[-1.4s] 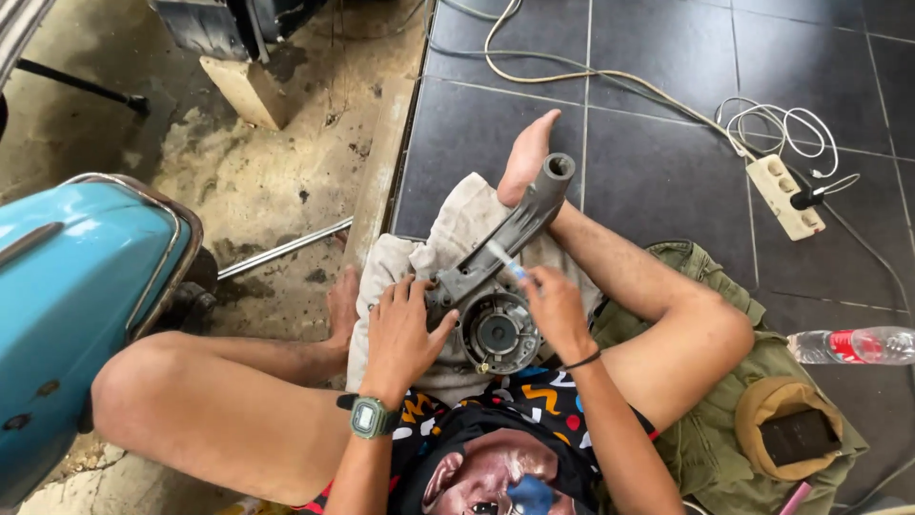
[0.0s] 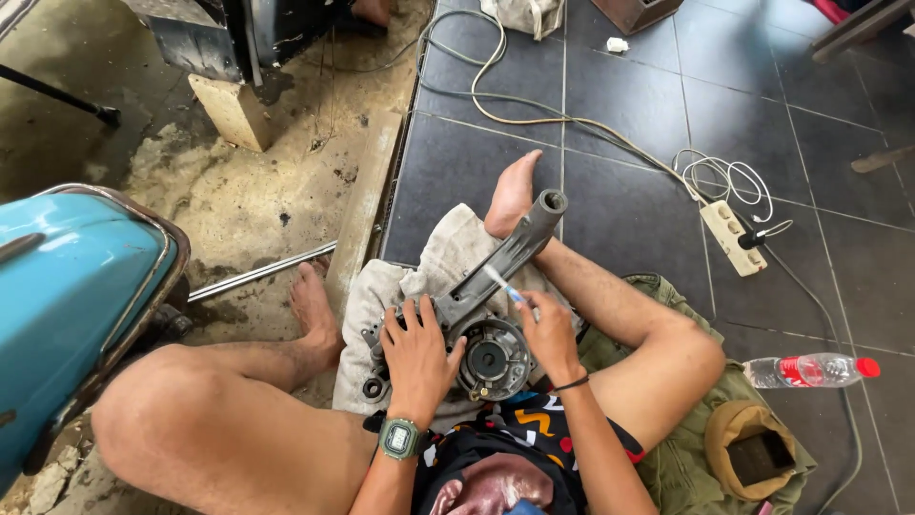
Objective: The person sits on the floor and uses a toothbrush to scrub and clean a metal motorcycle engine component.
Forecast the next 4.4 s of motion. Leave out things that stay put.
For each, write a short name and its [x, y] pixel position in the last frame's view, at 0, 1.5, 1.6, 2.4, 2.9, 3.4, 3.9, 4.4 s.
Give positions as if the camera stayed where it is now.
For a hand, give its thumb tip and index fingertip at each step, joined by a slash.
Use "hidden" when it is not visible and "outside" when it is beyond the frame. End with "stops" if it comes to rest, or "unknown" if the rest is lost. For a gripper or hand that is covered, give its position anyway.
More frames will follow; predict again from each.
blue and white toothbrush: [512, 293] [528, 279] [506, 301] [517, 295] [505, 303] [500, 303] [507, 292] [494, 296]

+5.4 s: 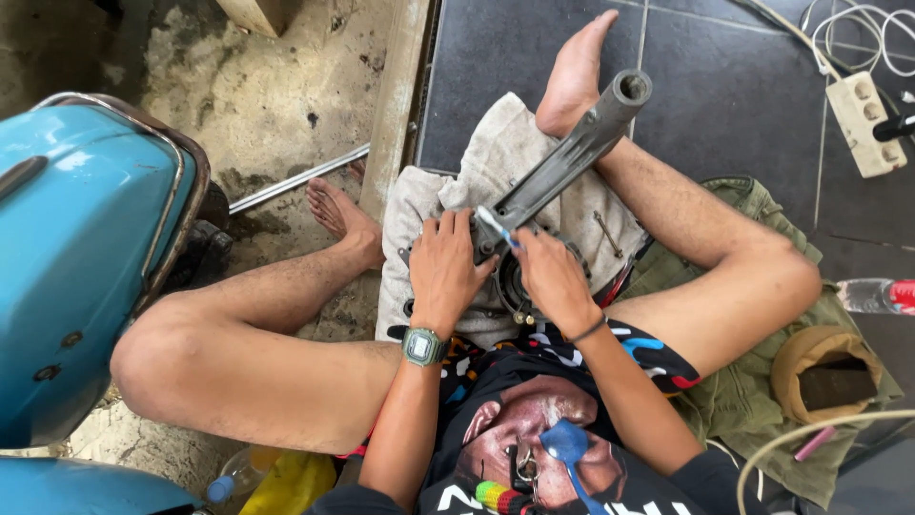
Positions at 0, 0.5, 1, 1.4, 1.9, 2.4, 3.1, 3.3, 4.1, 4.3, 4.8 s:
blue and white toothbrush: [506, 236] [514, 249] [505, 250] [516, 259] [508, 239] [498, 241] [490, 255] [492, 280] [490, 275] [502, 273] [545, 214]
left hand: [495, 259]/[468, 212] [495, 262]/[468, 214] [491, 265]/[467, 213] [486, 272]/[460, 213] [476, 276]/[447, 216] [475, 273]/[448, 234] [472, 276]/[443, 222] [472, 277]/[441, 224] [469, 278]/[446, 227] [473, 275]/[447, 219] [497, 258]/[464, 196]
right hand: [523, 246]/[517, 237] [525, 259]/[520, 254] [522, 267]/[515, 258] [533, 269]/[519, 264] [537, 244]/[527, 239] [525, 246]/[514, 242] [509, 297]/[498, 259] [518, 311]/[503, 269] [514, 327]/[501, 280] [543, 314]/[521, 268] [590, 244]/[562, 207]

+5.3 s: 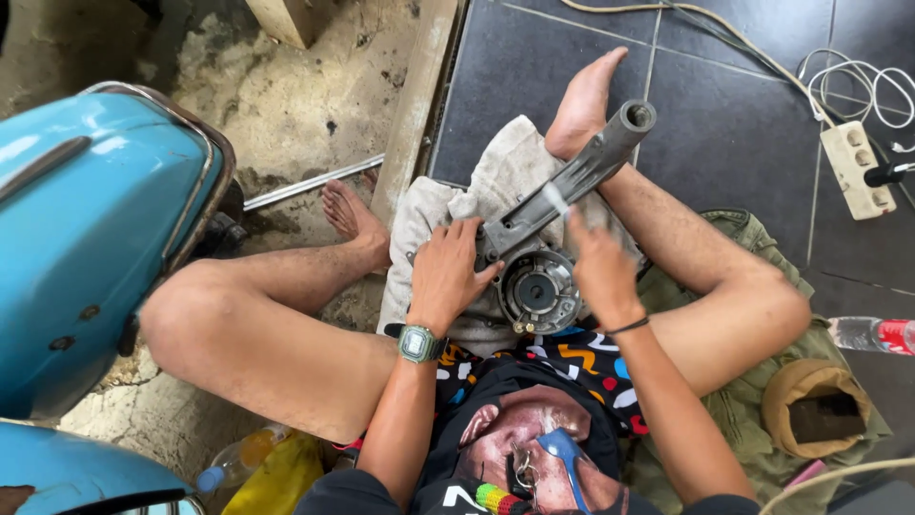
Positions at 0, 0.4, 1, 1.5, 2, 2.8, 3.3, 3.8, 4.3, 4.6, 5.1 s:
blue and white toothbrush: [563, 210] [550, 220] [544, 216] [552, 209] [583, 195] [558, 233] [548, 235] [575, 208] [580, 209] [588, 202] [568, 214]
right hand: [590, 252]/[571, 216] [584, 257]/[563, 220] [580, 251]/[558, 217] [579, 242]/[563, 214] [598, 237]/[582, 204] [583, 254]/[568, 235] [579, 253]/[562, 233] [587, 238]/[576, 217] [589, 239]/[577, 223] [598, 237]/[586, 224] [589, 239]/[575, 224]

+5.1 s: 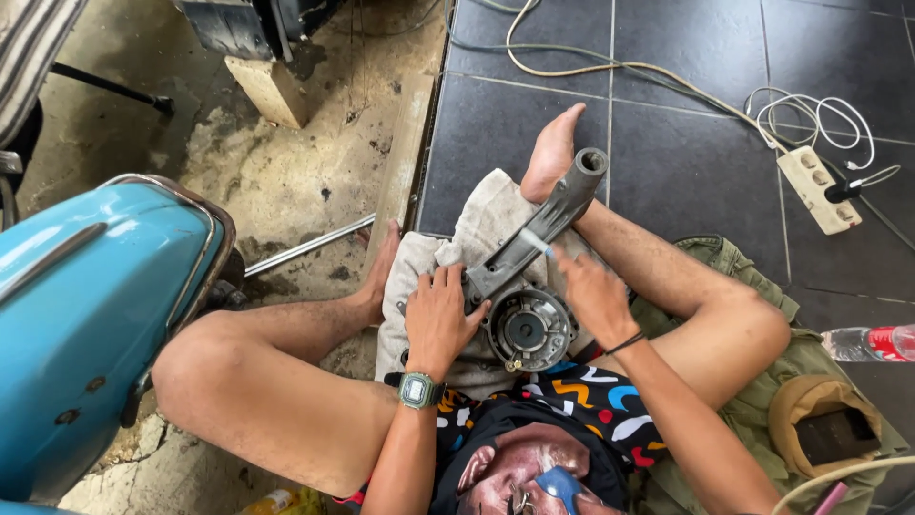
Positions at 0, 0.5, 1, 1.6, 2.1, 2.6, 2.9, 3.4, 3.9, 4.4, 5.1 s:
blue and white toothbrush: [548, 250] [536, 263] [532, 262] [540, 255] [528, 269] [543, 255] [541, 261] [555, 250] [557, 250] [547, 264] [557, 248]

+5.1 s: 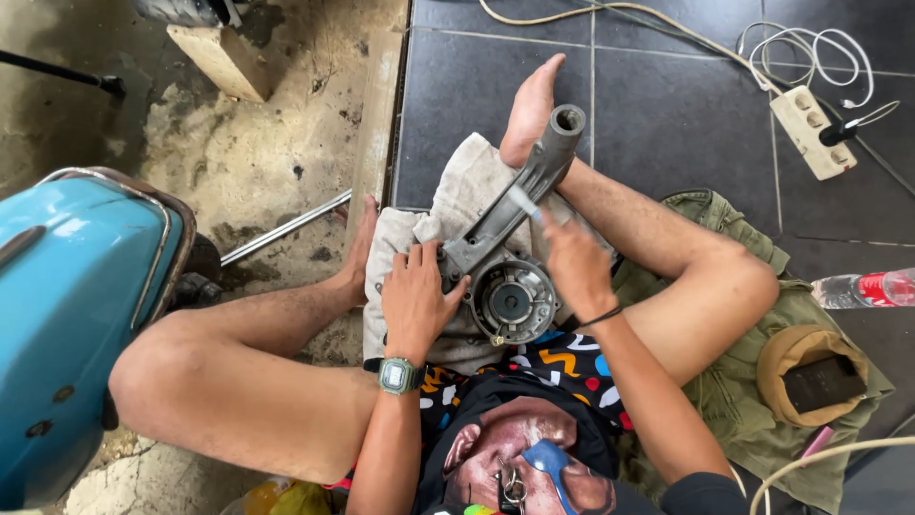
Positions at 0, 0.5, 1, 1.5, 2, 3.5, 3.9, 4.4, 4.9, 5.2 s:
blue and white toothbrush: [536, 213] [536, 221] [523, 227] [518, 236] [523, 227] [535, 223] [525, 230] [547, 208] stops
off-white cloth rag: [450, 219] [450, 219] [456, 221] [462, 227] [471, 228] [451, 209] stops
left hand: [467, 280]/[436, 247] [469, 279]/[437, 245] [468, 162]/[447, 151] [493, 161]/[485, 153] [494, 181]/[494, 179] [465, 330]/[436, 259] [467, 284]/[420, 237] [463, 284]/[426, 240] stops
right hand: [554, 240]/[540, 221] [551, 243]/[536, 229] [542, 247]/[529, 237] [537, 253]/[522, 242] [547, 251]/[530, 236] [553, 246]/[542, 244] [550, 247]/[537, 235] [564, 237]/[549, 221] [558, 242]/[549, 243] [560, 241]/[552, 240]

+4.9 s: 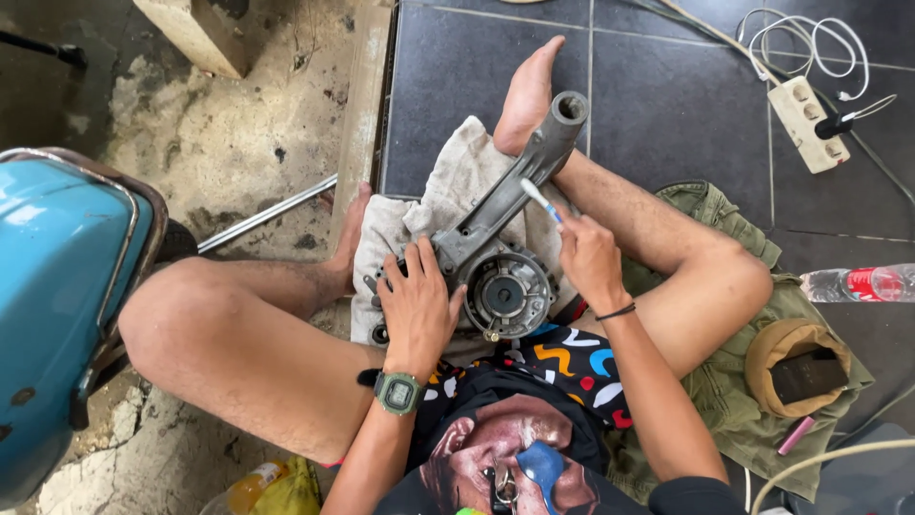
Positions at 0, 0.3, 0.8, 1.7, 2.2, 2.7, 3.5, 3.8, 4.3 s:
blue and white toothbrush: [548, 206] [550, 205] [554, 207] [548, 225] [528, 227] [516, 228] [514, 231] [515, 224] [509, 217]
right hand: [556, 239]/[547, 240] [559, 238]/[550, 237] [566, 239]/[559, 241] [566, 247]/[554, 241] [552, 246]/[541, 247] [544, 240]/[531, 228] [540, 241]/[528, 227] [539, 238]/[528, 222] [535, 229]/[525, 214]

